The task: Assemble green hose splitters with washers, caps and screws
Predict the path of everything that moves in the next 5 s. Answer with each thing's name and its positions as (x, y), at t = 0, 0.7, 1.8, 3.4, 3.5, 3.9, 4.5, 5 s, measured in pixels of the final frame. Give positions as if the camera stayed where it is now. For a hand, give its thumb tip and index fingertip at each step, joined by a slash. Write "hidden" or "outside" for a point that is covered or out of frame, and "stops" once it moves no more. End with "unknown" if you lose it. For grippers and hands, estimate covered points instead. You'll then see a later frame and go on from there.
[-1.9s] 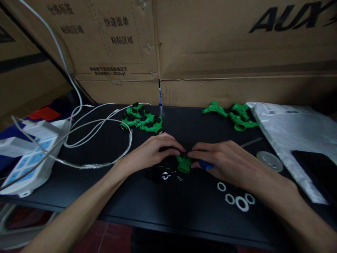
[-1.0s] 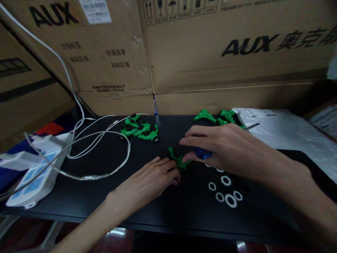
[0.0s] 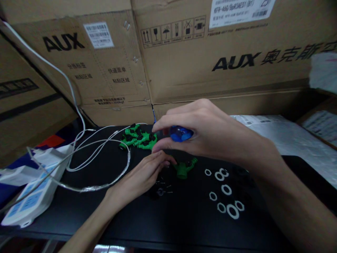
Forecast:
blue-handled screwdriver: (180, 134) (178, 131) (181, 124) (208, 103) (207, 104) (199, 109) (163, 115) (172, 115)
small metal screw: hidden hidden hidden (178, 158) (178, 158) (178, 158) (177, 160) (168, 154)
left hand: (166, 163)/(174, 163) (164, 147)/(160, 148) (174, 157)/(178, 160) (178, 164)/(181, 163) (178, 164)/(181, 163) (178, 164)/(181, 163) (178, 164)/(181, 162) (177, 168)/(180, 159)
right hand: (152, 152)/(160, 141) (159, 143)/(161, 138) (150, 136)/(159, 132) (216, 27)/(199, 98) (234, 6)/(202, 98) unknown

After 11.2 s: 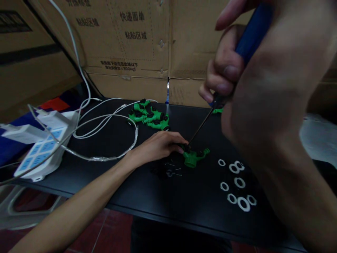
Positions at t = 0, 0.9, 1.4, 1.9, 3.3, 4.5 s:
green Y-shaped hose splitter: (192, 158) (191, 158) (192, 156) (192, 154) (193, 154) (202, 143)
blue-handled screwdriver: hidden (233, 71) hidden (311, 201) (301, 184) (301, 184)
left hand: (183, 150)/(190, 148) (183, 150)/(191, 148) (183, 149)/(191, 147) (183, 149)/(191, 146) (190, 156)/(191, 141) (206, 148)/(209, 142)

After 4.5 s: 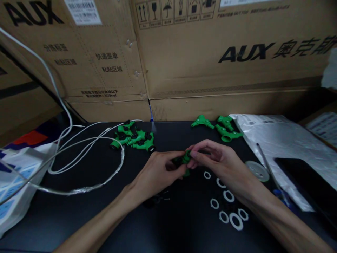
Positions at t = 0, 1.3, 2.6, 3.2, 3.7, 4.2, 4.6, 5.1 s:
green Y-shaped hose splitter: (184, 162) (183, 152) (184, 153) (186, 148) (197, 157) (179, 151) (177, 155) (176, 156)
black rubber O-ring: (190, 153) (186, 157) (187, 160) hidden hidden hidden hidden hidden
left hand: (189, 167)/(193, 158) (188, 159)/(191, 156) (187, 159)/(192, 154) (187, 158)/(191, 153) (187, 158)/(185, 145) (184, 156)/(178, 141) (184, 162)/(183, 147) (179, 152)/(183, 148)
right hand: (190, 154)/(191, 154) (188, 158)/(183, 155) (188, 159)/(184, 155) (190, 152)/(195, 144) (188, 156)/(190, 152) (209, 156)/(205, 156) (230, 176)/(226, 172) (218, 161)/(215, 158)

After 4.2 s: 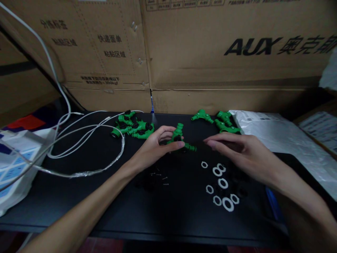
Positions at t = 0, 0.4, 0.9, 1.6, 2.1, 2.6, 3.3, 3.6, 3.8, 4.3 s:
black rubber O-ring: hidden hidden (214, 147) (183, 135) (182, 138) (181, 138) (180, 137) (178, 138) (177, 139) (176, 140)
left hand: (184, 144)/(179, 132) (184, 150)/(183, 138) (180, 141)/(183, 138) (179, 140)/(183, 137) (182, 143)/(184, 138) (182, 137)/(183, 141) (178, 136)/(182, 136) (175, 135)/(179, 134) stops
right hand: (209, 144)/(204, 146) (226, 165)/(222, 162) (217, 150)/(213, 148) (184, 135)/(185, 131) (184, 137)/(182, 137) (179, 139)/(179, 138) (183, 135)/(183, 135) (180, 138)/(180, 135) (178, 140)/(179, 136) (177, 141)/(175, 138)

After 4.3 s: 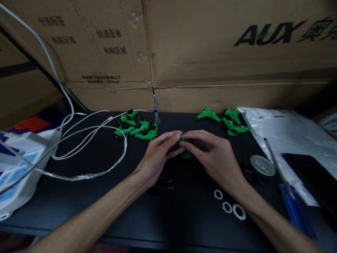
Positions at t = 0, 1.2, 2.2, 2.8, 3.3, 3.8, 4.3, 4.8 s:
green Y-shaped hose splitter: (185, 149) (183, 149) (180, 145) (185, 138) (187, 149) (186, 148) (188, 145) (187, 154)
left hand: (180, 135)/(183, 134) (188, 144)/(187, 138) (178, 138)/(178, 134) (177, 136)/(177, 129) (175, 134)/(182, 129) (175, 133)/(177, 133) (176, 133)/(177, 132) (189, 153)/(190, 152)
right hand: (182, 142)/(180, 139) (188, 140)/(186, 139) (186, 142)/(182, 136) (188, 140)/(189, 134) (190, 136)/(187, 140) (190, 135)/(187, 139) (189, 137)/(189, 137) (197, 141)/(196, 134)

